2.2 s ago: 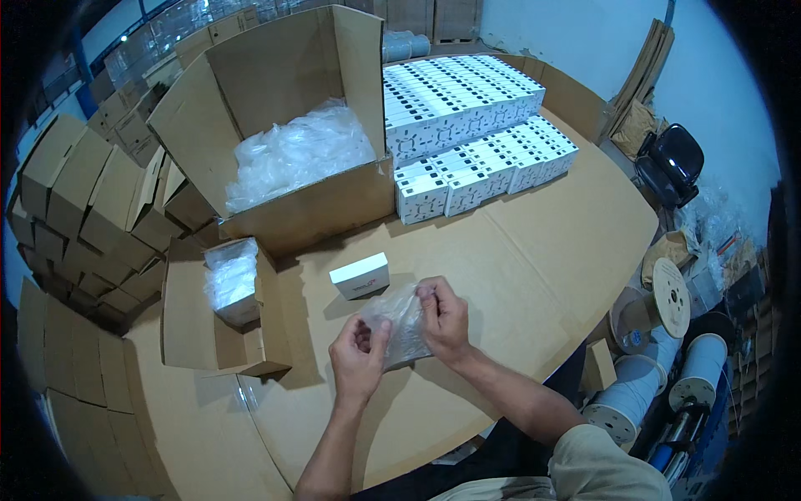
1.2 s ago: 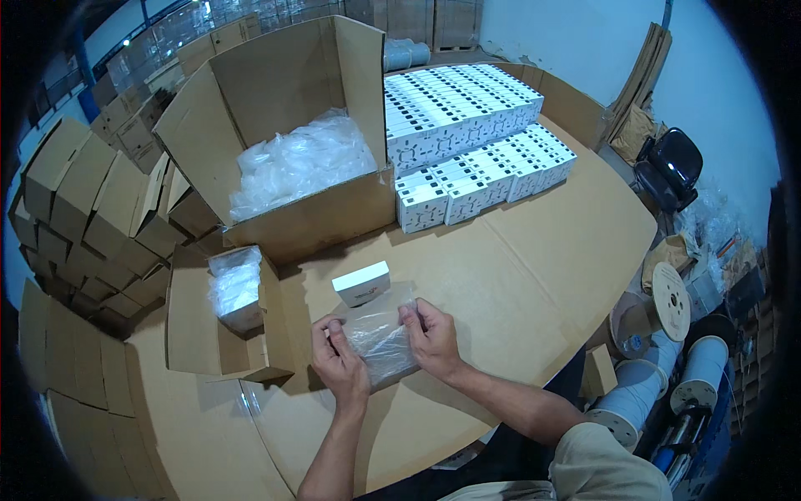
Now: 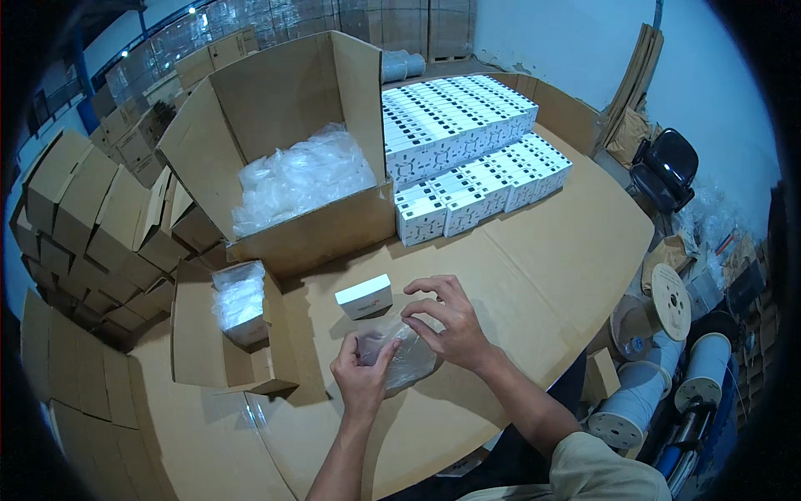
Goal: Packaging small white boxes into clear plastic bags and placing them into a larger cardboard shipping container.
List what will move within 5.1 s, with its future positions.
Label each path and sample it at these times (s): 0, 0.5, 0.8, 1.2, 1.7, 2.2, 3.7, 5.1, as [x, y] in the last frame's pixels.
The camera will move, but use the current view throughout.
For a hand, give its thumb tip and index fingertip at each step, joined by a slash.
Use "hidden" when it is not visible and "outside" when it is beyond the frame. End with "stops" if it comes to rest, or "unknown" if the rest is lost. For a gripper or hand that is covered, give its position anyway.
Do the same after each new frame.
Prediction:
small white box with logo: [364, 297] [364, 297] [364, 297] [364, 297] [368, 300] [391, 248] [384, 305] [364, 337]
clear plastic bag: [398, 352] [387, 354] [376, 351] [379, 339] [374, 336] [377, 335] [385, 349] [363, 333]
left hand: [397, 342]/[377, 339] [385, 339]/[364, 334] [400, 349]/[372, 332] [399, 350]/[376, 338] [390, 349]/[367, 334] [391, 350]/[367, 333] [389, 345]/[365, 332] [349, 324]/[345, 327]
right hand: [409, 322]/[409, 313] [397, 336]/[394, 325] [380, 337]/[376, 330] [391, 297]/[382, 288] [387, 306]/[377, 279] [410, 267]/[425, 248] [403, 292]/[411, 277] [380, 310]/[375, 296]

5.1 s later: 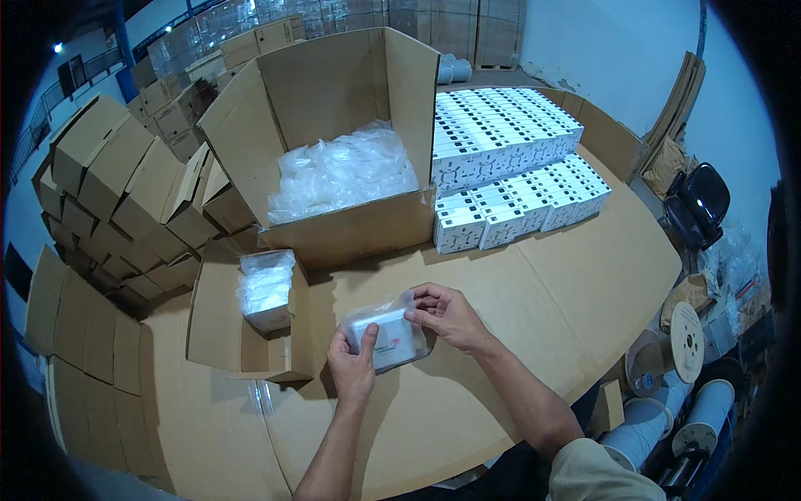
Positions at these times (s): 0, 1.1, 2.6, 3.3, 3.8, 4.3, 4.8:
small white box with logo: [386, 339] [382, 328] [389, 332] [388, 334] [398, 333] [387, 337] [380, 293]
clear plastic bag: [386, 336] [381, 324] [386, 327] [386, 334] [397, 333] [384, 337] [374, 291]
left hand: [373, 324]/[368, 327] [340, 318]/[359, 303] [370, 320]/[354, 323] [368, 328]/[345, 319] [389, 339]/[386, 319] [391, 338]/[378, 318] [385, 376]/[343, 341]
right hand: [406, 315]/[403, 299] [397, 330]/[390, 304] [407, 329]/[397, 318] [403, 336]/[396, 316] [407, 335]/[397, 316] [409, 335]/[400, 315] [406, 301]/[400, 284]

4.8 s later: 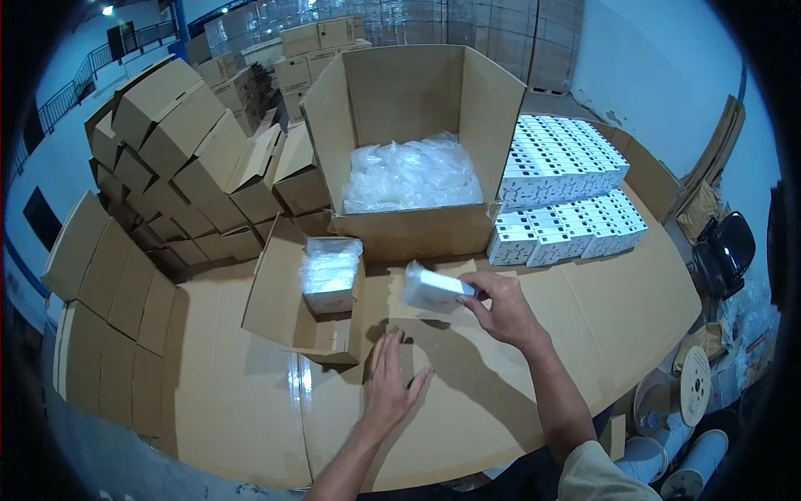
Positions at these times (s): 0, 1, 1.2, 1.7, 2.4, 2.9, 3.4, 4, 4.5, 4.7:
small white box with logo: [439, 291] [324, 296] [326, 300] [329, 303] [321, 305] stops
clear plastic bag: [434, 288] [320, 294] [323, 298] [326, 301] [319, 302] stops
small white box with logo: hidden hidden hidden hidden hidden [604, 181] [605, 185] [611, 194] [578, 216] [534, 248]
left hand: [425, 371]/[392, 333] [423, 426]/[393, 392] [423, 426]/[393, 392] [426, 426]/[397, 389] [446, 333]/[424, 295] [440, 316]/[426, 282] [439, 314]/[428, 280] [441, 315]/[429, 281] [433, 319]/[424, 291] [432, 309]/[426, 291]
right hand: [460, 302]/[458, 286] [349, 295]/[343, 282] [348, 298]/[336, 287] [348, 305]/[353, 293] [558, 254]/[563, 219] [604, 196]/[609, 168] [609, 194]/[611, 177] [618, 200]/[619, 188] [586, 225]/[588, 211] [542, 258]/[543, 242]

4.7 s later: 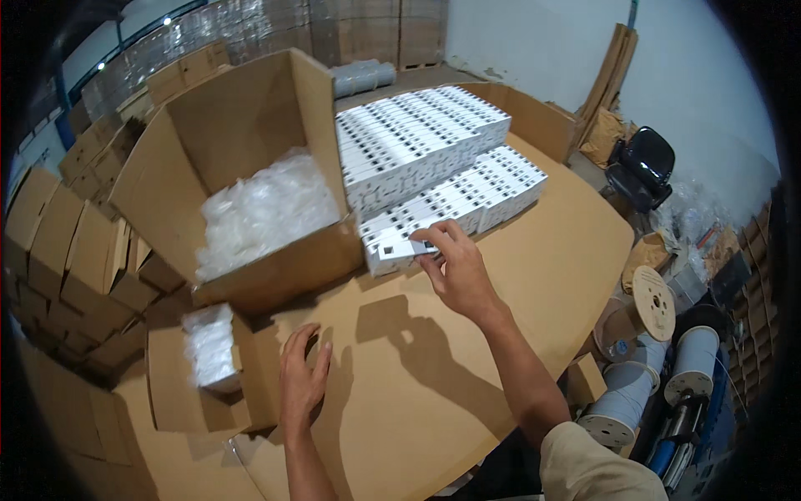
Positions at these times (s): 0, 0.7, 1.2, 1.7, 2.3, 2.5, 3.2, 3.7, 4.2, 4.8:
small white box with logo: [408, 252] [316, 332] [326, 340] stops
clear plastic bag: hidden hidden hidden hidden hidden hidden hidden [269, 179] [251, 142] [221, 124]
left hand: [326, 346]/[315, 329] [306, 345]/[298, 339] [317, 359]/[305, 342] [319, 363]/[308, 347] [306, 381]/[284, 350] [285, 350]/[271, 330] [277, 203]/[278, 192] [268, 172]/[263, 176] [236, 127]/[230, 132] [200, 113]/[195, 123]
right hand: [423, 258]/[418, 241] [353, 346]/[347, 334] [361, 341]/[361, 324] [363, 343]/[362, 324] [385, 337]/[364, 309] [387, 335]/[367, 309] [380, 339]/[363, 315] [377, 340]/[363, 314] stops

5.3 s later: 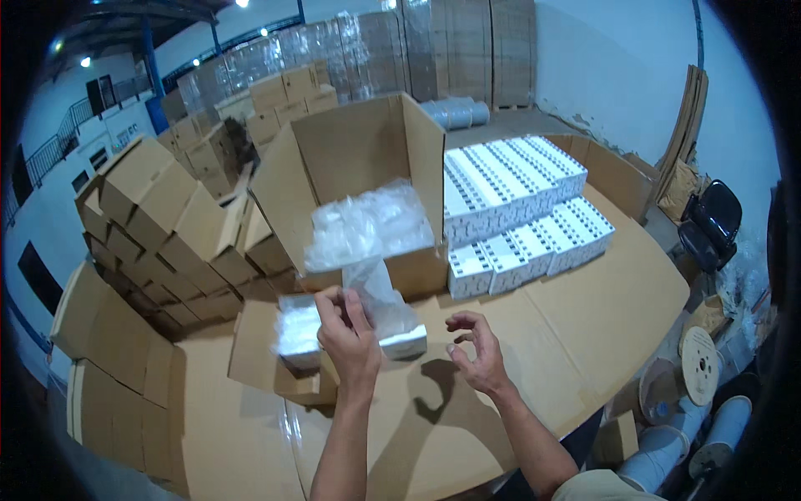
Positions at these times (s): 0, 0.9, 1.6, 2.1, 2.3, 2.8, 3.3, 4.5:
clear plastic bag: [378, 298] [414, 384] [437, 370] [430, 376] [413, 373] [393, 376] [420, 390] [424, 385]
left hand: [348, 290]/[348, 298] [376, 362]/[378, 369] [411, 393]/[410, 380] [405, 374]/[405, 372] [386, 368]/[394, 377] [358, 366]/[368, 373] [385, 370]/[391, 376] [426, 381]/[411, 373]
right hand: [450, 346]/[454, 319] [433, 360]/[447, 375] [465, 344]/[463, 358] [455, 350]/[456, 361] [422, 372]/[428, 371] [425, 393]/[435, 394] [440, 360]/[435, 367] [428, 367]/[428, 348]

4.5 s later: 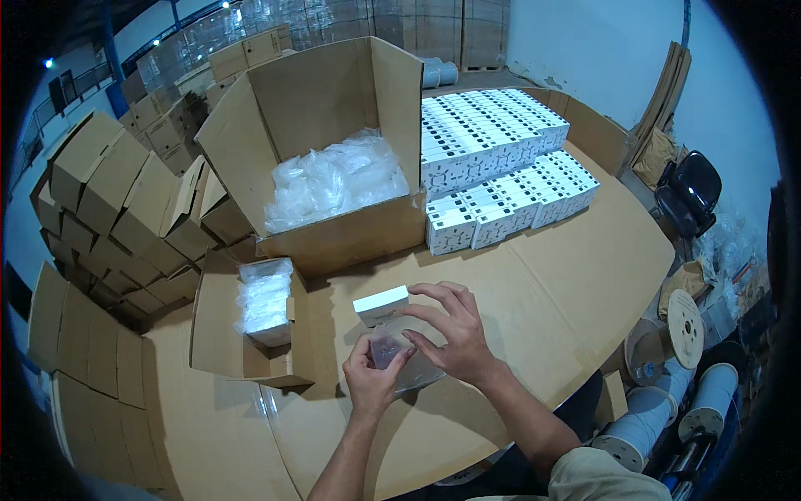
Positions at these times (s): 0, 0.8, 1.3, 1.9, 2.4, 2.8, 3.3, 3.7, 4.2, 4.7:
small white box with logo: [382, 306] [382, 306] [382, 306] [382, 306] [382, 306] [389, 305] [424, 258] [408, 281] [404, 297] [410, 303]
clear plastic bag: [408, 353] [401, 357] [402, 353] [415, 350] [390, 344] [386, 344] [391, 345] [393, 347] stops
left hand: [410, 348]/[391, 340] [407, 348]/[389, 337] [420, 366]/[411, 347] [427, 367]/[416, 348] [403, 356]/[388, 341] [399, 356]/[382, 340] [402, 359]/[384, 337] stops
right hand: [412, 332]/[410, 310] [402, 347]/[400, 334] [398, 360]/[389, 343] [411, 317]/[407, 313] [411, 312]/[402, 280] [411, 309]/[403, 283] [443, 278]/[454, 257] [436, 286]/[444, 273] [435, 293]/[442, 283] [437, 294]/[445, 280]

